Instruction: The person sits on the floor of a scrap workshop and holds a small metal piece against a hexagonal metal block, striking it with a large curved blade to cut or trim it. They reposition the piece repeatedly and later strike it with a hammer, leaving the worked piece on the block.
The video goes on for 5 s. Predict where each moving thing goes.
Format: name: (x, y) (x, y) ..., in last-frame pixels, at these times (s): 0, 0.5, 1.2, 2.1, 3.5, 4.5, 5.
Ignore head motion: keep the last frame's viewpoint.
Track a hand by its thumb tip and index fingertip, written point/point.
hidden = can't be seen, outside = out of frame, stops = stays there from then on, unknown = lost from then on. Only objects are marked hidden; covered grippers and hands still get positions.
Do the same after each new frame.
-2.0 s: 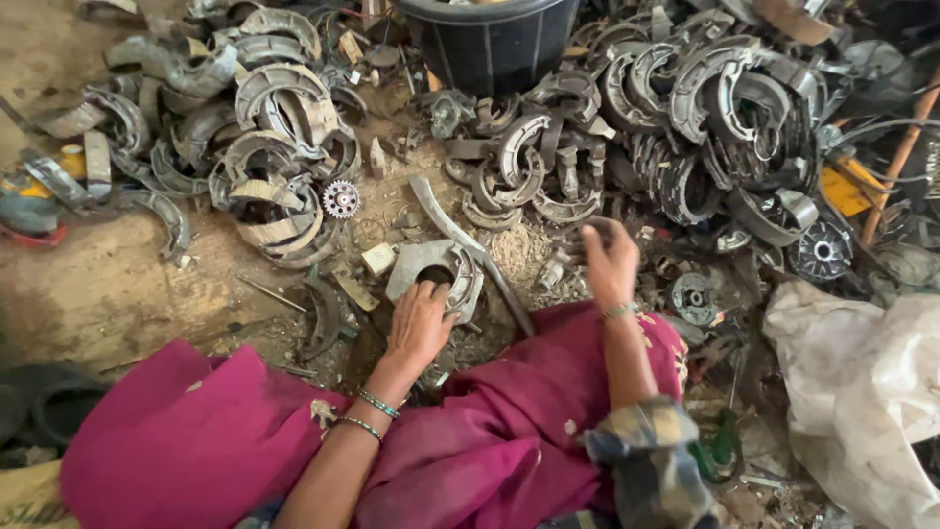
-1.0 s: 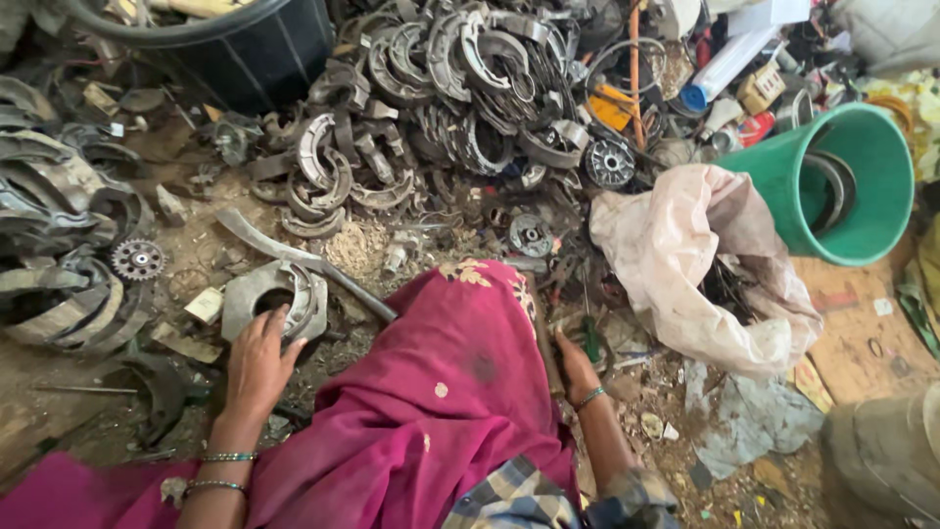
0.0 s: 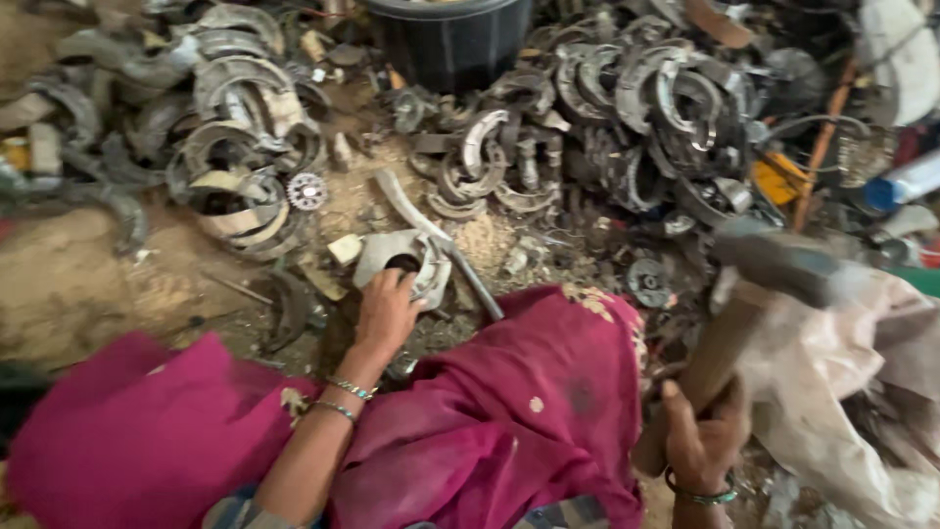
wooden-handled hammer: (730, 331) (488, 300) (572, 246) (495, 316) (742, 260) (538, 302) (608, 280)
left hand: (425, 302)/(413, 274) (428, 307)/(424, 300) (431, 314)/(426, 305) (426, 304)/(428, 299) (437, 309)/(425, 299) (443, 312)/(430, 303) (436, 314)/(430, 292)
right hand: (670, 379)/(699, 356) (477, 318)/(493, 300) (527, 285)/(539, 279) (486, 318)/(502, 310) (654, 310)/(661, 278) (536, 329)/(529, 330) (594, 325)/(598, 310)

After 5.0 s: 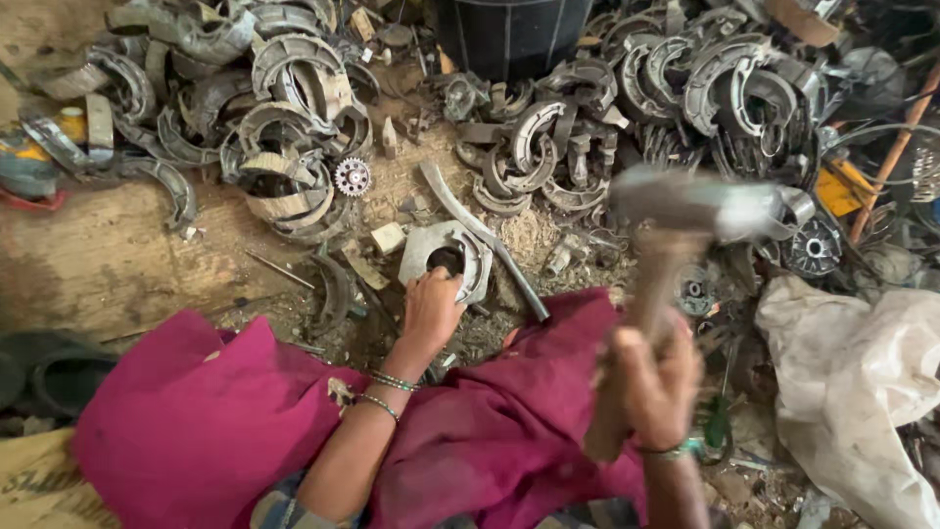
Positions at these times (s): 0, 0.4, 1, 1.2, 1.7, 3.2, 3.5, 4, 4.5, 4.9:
wooden-handled hammer: (654, 287) (587, 289) (837, 313) (735, 259) (650, 283) (542, 329) (670, 282) (533, 327) (819, 311) (535, 313)
curved metal brake shoe: (472, 262) (472, 259) (471, 258) (474, 259) (468, 258) (461, 247) (465, 249) (466, 244) (467, 243) (452, 231)
left hand: (466, 304)/(461, 282) (470, 303)/(465, 287) (472, 304)/(465, 280) (473, 304)/(465, 286) (465, 304)/(461, 277) (463, 294)/(460, 265) (464, 292)/(461, 265) (464, 287)/(465, 269) (469, 281)/(464, 259) (458, 278)/(456, 254)
right hand: (636, 332)/(640, 316) (572, 311)/(562, 311) (780, 337)/(750, 265) (618, 303)/(597, 306) (629, 324)/(635, 309) (530, 338)/(536, 338) (639, 330)/(652, 305) (525, 340)/(533, 336) (724, 336)/(732, 296) (525, 334)/(531, 325)

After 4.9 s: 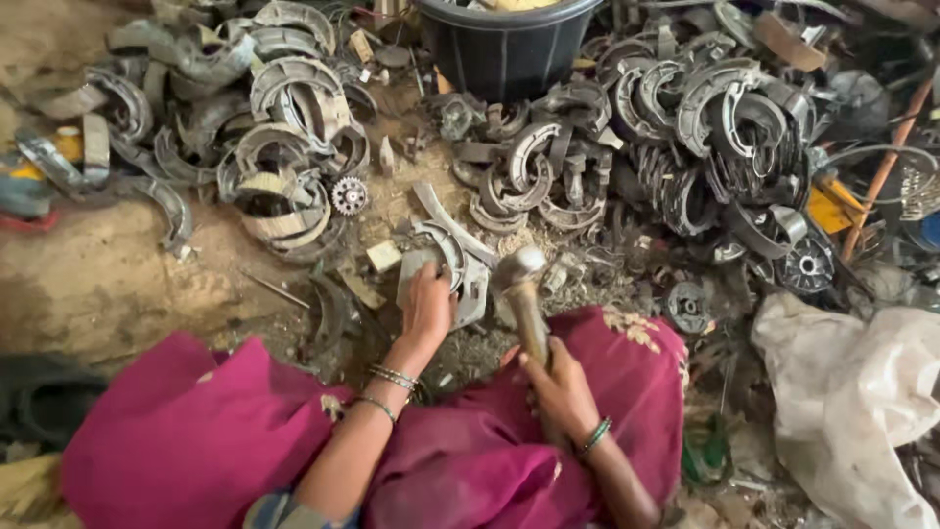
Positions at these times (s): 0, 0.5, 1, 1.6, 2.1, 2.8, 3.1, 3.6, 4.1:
wooden-handled hammer: (532, 331) (806, 301) (552, 330) (517, 319) (802, 312) (633, 284) (645, 251) (529, 316) (764, 276)
curved metal brake shoe: (448, 248) (465, 262) (461, 260) (459, 261) (464, 278) (463, 279) (461, 277) (460, 273) (467, 283)
left hand: (454, 295)/(452, 271) (468, 305)/(463, 281) (463, 304)/(458, 280) (458, 310)/(458, 298) (458, 313)/(455, 312) (447, 307)/(444, 307) (447, 309)/(442, 306) (453, 313)/(448, 291) (439, 314)/(445, 315)
right hand: (522, 352)/(528, 343) (669, 330)/(664, 318) (544, 355)/(551, 340) (515, 334)/(528, 325) (712, 337)/(723, 304) (611, 323)/(617, 307) (584, 300)/(591, 290) (520, 324)/(521, 316) (650, 317)/(667, 298)

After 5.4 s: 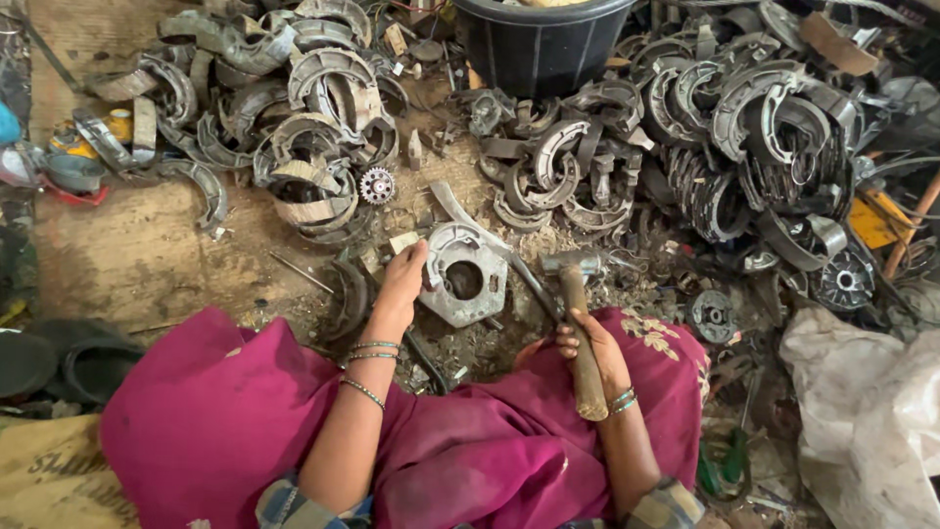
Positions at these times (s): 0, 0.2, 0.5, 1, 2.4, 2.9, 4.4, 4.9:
wooden-handled hammer: (579, 323) (578, 325) (578, 328) (579, 329) (560, 319) (559, 275) (711, 232) (650, 253)
curved metal brake shoe: (446, 240) (440, 236) (450, 247) (458, 249) stops
left hand: (430, 241)/(439, 247) (436, 247)/(420, 239) (441, 255)/(420, 235) (435, 252)/(426, 224) (448, 289)/(447, 278) (458, 296)/(452, 284) (461, 298)/(454, 280) (457, 295)/(450, 275)
right hand: (577, 313)/(571, 314) (578, 315)/(572, 317) (577, 316)/(570, 319) (577, 317)/(570, 320) (547, 333)/(550, 321) (535, 313)/(553, 301) (611, 261)/(625, 253) (611, 290)/(632, 278)

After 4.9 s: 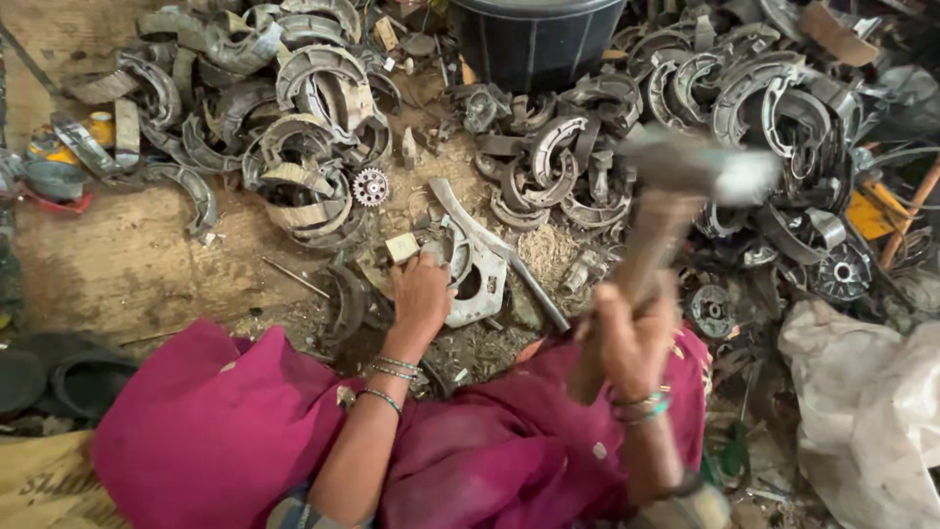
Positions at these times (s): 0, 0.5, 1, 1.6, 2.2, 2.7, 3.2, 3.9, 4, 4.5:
wooden-handled hammer: (649, 250) (529, 300) (816, 268) (585, 267) (527, 298) (753, 221) (542, 287) stops
curved metal brake shoe: (458, 251) (459, 254) (458, 247) (453, 246) (462, 242) (454, 234) (413, 226) (452, 227) (451, 227) (443, 227)
left hand: (454, 293)/(447, 273) (449, 290)/(448, 279) (459, 290)/(448, 270) (448, 290)/(447, 266) (446, 281)/(451, 275) (448, 262)/(442, 266) (429, 259)/(427, 253) (451, 273)/(450, 249) (449, 272)/(448, 244) (452, 272)/(446, 232)
right hand: (611, 287)/(631, 274) (531, 321)/(544, 311) (712, 274)/(739, 244) (570, 293)/(580, 283) (516, 313)/(531, 296) (656, 287)/(680, 259) (529, 302)/(543, 289) (543, 286)/(534, 297) (547, 284)/(536, 297) (534, 293)/(527, 286)

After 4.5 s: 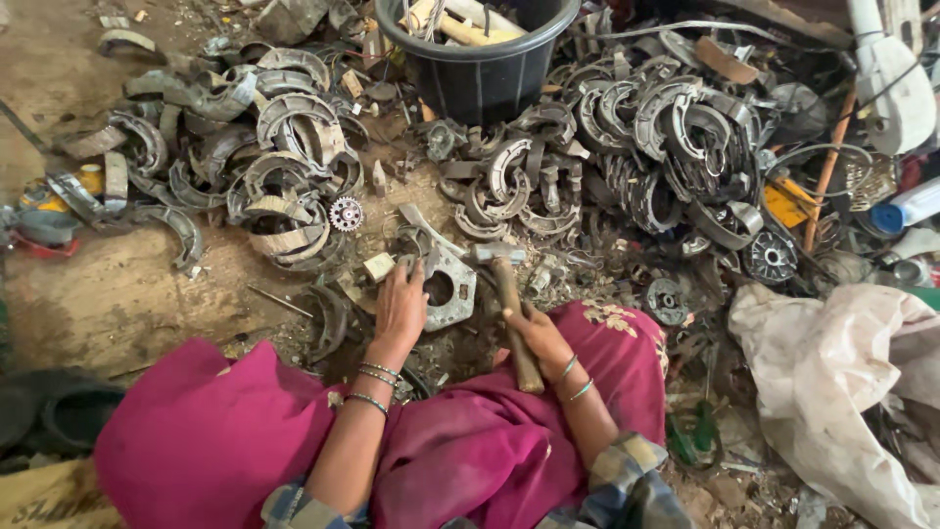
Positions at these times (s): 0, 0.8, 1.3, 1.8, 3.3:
wooden-handled hammer: (511, 304) (561, 262) (637, 250) (534, 264) (484, 317)
left hand: (428, 293)/(420, 257) (491, 299)/(484, 281) (386, 238)/(387, 231) (412, 248)/(399, 243) (428, 288)/(415, 271)
right hand: (507, 305)/(501, 301) (528, 289)/(550, 269) (557, 243)/(562, 244) (493, 259)/(503, 263) (471, 305)/(480, 310)

